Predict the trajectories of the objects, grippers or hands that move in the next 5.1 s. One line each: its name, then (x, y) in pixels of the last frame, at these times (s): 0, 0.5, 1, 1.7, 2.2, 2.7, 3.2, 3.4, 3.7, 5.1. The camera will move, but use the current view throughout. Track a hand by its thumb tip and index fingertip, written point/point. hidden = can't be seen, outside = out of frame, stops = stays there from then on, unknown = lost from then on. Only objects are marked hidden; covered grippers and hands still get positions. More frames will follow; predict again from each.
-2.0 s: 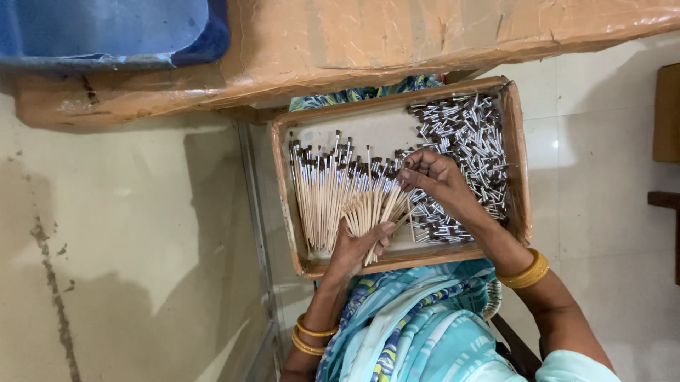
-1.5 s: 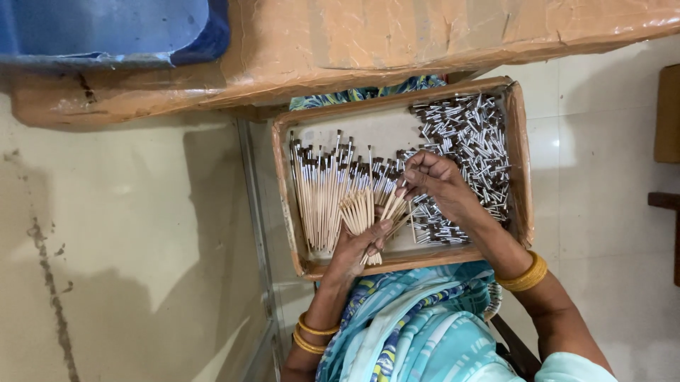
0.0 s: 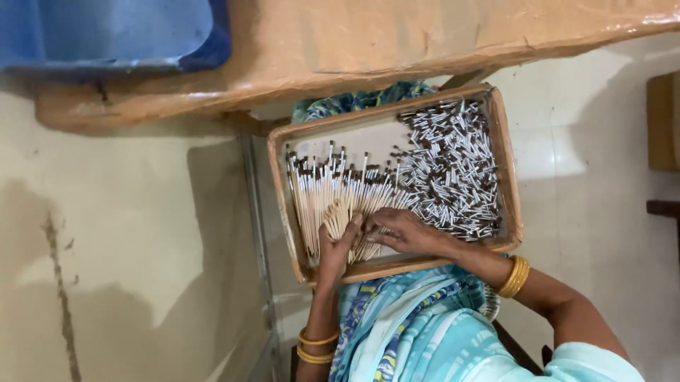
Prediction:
bundle of wooden brush handles: (338, 222) (340, 217) (363, 220) (357, 217) (368, 216) (369, 219) (357, 232) (348, 225) (362, 218) (346, 218)
left hand: (356, 220)/(351, 211) (359, 216)/(357, 211) (375, 226)/(370, 211) (378, 217)/(375, 205) (389, 219)/(394, 210) (392, 225)/(391, 214) (369, 239)/(369, 228) (363, 231)/(363, 222) (384, 222)/(385, 217) (367, 219)/(365, 215)
right hand: (370, 238)/(369, 227) (377, 252)/(367, 241) (418, 160)/(417, 153) (427, 143)/(426, 136) (418, 178)/(418, 182) (414, 185)/(414, 189) (421, 150)/(419, 145) (424, 149)/(413, 138) (420, 163)/(419, 159) (424, 139)/(422, 136)

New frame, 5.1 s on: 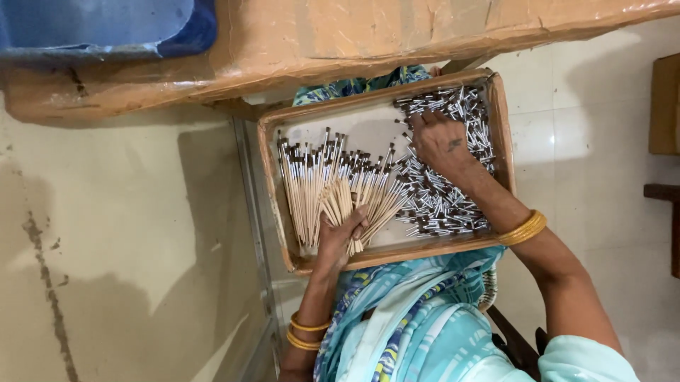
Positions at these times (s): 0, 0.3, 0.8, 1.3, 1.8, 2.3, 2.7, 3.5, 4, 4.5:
bundle of wooden brush handles: (340, 208) (348, 208) (354, 209) (346, 217) (349, 208) (372, 224) (347, 223) (355, 210) (380, 227) (337, 219)
left hand: (361, 210)/(359, 205) (372, 211)/(371, 212) (378, 214)/(382, 211) (356, 223)/(353, 208) (370, 210)/(373, 199) (382, 220)/(379, 210) (356, 230)/(355, 215) (375, 214)/(380, 202) (374, 234)/(377, 210) (350, 225)/(349, 214)
right hand: (422, 128)/(420, 125) (406, 153)/(404, 149) (401, 176)/(402, 179) (405, 135)/(402, 124) (406, 155)/(402, 159) (397, 176)/(398, 180) (408, 143)/(404, 134) (407, 167)/(406, 171) (401, 180)/(398, 187) (418, 141)/(411, 133)

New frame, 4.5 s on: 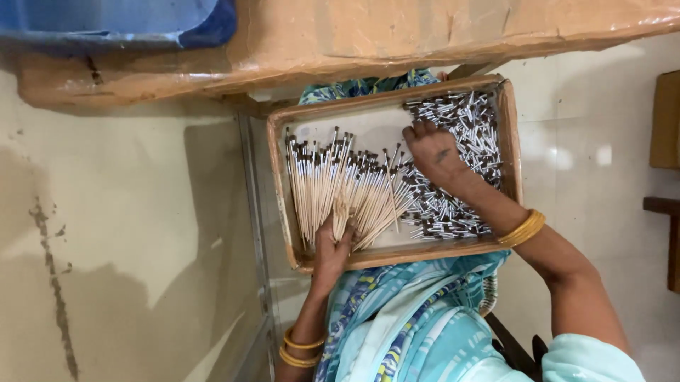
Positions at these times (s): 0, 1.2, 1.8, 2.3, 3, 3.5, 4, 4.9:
bundle of wooden brush handles: (341, 219) (367, 226) (349, 212) (359, 213) (348, 216) (356, 208) (355, 212) (339, 216)
small wooden paintbrush: hidden hidden (379, 197) (391, 209) hidden hidden hidden hidden
left hand: (354, 226)/(354, 215) (361, 237)/(363, 214) (372, 219)/(373, 212) (383, 227)/(379, 219) (351, 228)/(347, 210) (381, 216)/(384, 205) (384, 222)/(386, 212) (351, 228)/(353, 215)
right hand: (424, 144)/(418, 136) (408, 163)/(404, 156) (407, 165)/(404, 167) (406, 187)/(405, 190) (422, 138)/(420, 132) (420, 164)/(415, 168) (425, 171)/(421, 177) (424, 150)/(421, 139)

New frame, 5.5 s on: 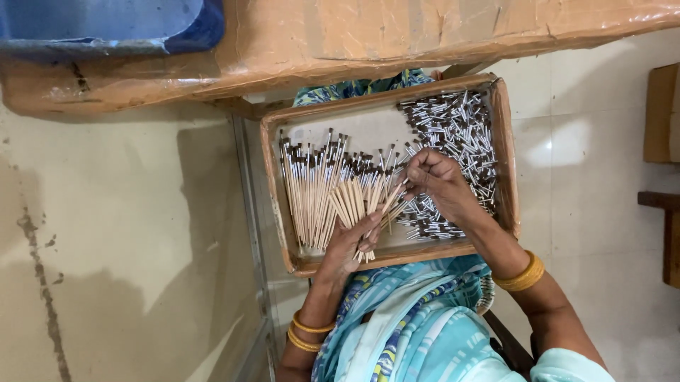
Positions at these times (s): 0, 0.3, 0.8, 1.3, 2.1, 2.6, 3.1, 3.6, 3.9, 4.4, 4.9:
bundle of wooden brush handles: (352, 208) (351, 209) (364, 225) (337, 215) (357, 209) (359, 207) (366, 222) (343, 212) (353, 212) (361, 221) (342, 216)
small wooden paintbrush: hidden hidden hidden hidden hidden hidden hidden (369, 197) (388, 200) (385, 204) hidden
left hand: (375, 216)/(381, 211) (379, 220)/(384, 212) (359, 234)/(360, 210) (351, 220)/(354, 215) (381, 217)/(387, 205) (381, 219)/(387, 208) (360, 229)/(363, 209) (365, 219)/(368, 223) (375, 223)/(378, 221) (372, 224)/(374, 215) (333, 229)/(331, 207)
right hand: (414, 168)/(411, 170) (412, 175)/(411, 179) (413, 153)/(410, 149) (421, 138)/(412, 131) (415, 172)/(410, 174) (415, 174)/(413, 179) (398, 158)/(395, 150) (399, 156)/(397, 154) (407, 170)/(404, 172) (397, 184)/(395, 189) (409, 137)/(399, 127)

